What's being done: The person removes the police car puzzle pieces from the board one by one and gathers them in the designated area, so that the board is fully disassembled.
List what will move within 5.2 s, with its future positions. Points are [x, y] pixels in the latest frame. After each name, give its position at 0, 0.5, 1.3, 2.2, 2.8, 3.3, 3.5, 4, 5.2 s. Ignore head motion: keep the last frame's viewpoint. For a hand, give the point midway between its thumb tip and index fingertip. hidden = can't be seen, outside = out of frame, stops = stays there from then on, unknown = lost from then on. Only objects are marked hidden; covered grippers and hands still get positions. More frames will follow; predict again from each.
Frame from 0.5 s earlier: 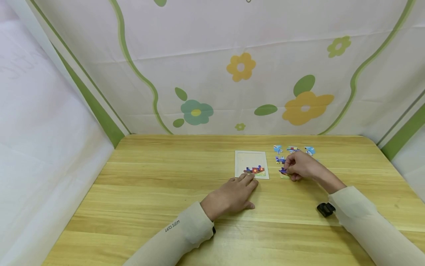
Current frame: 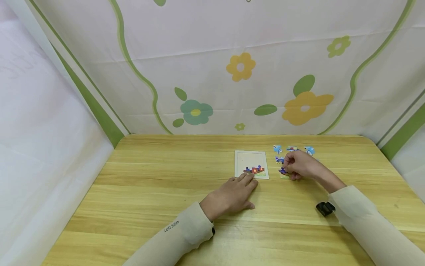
blue and red edge puzzle piece: [250, 171] [250, 171] [250, 171] [251, 171] [250, 171] [250, 170] [251, 169] [263, 166] [301, 172]
left hand: [258, 196] [251, 192] [246, 192] unknown
right hand: [287, 170] [270, 165] [255, 166] [252, 168] [253, 168] [252, 167] [253, 165] [266, 163] [303, 169]

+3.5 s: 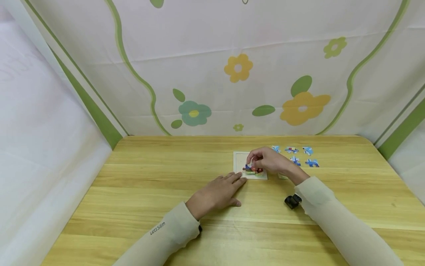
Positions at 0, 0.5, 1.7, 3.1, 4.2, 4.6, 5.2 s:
blue and red edge puzzle piece: [250, 169] [261, 166] [299, 172] [298, 174] stops
right hand: [252, 166] [264, 163] [301, 169] [302, 172] [303, 173] [303, 172] [285, 167]

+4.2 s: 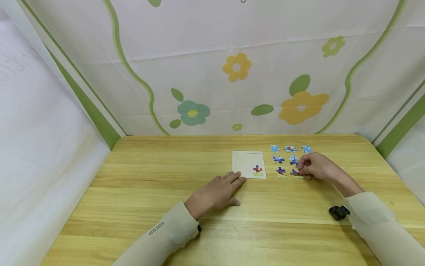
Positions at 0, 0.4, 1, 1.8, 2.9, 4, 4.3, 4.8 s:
right hand: [302, 173] [302, 171] [284, 166] [261, 166] [259, 166] [259, 167] [260, 167] [263, 164]

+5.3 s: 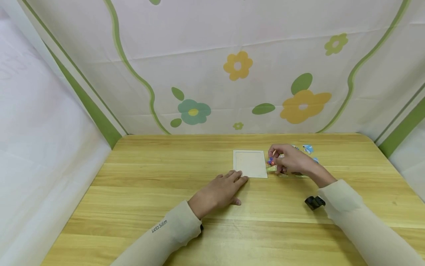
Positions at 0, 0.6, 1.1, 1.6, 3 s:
red, blue and green corner puzzle piece: [271, 164] [296, 163] [313, 167] [318, 171] hidden
right hand: [274, 161] [298, 160] [315, 165] [321, 168] unknown

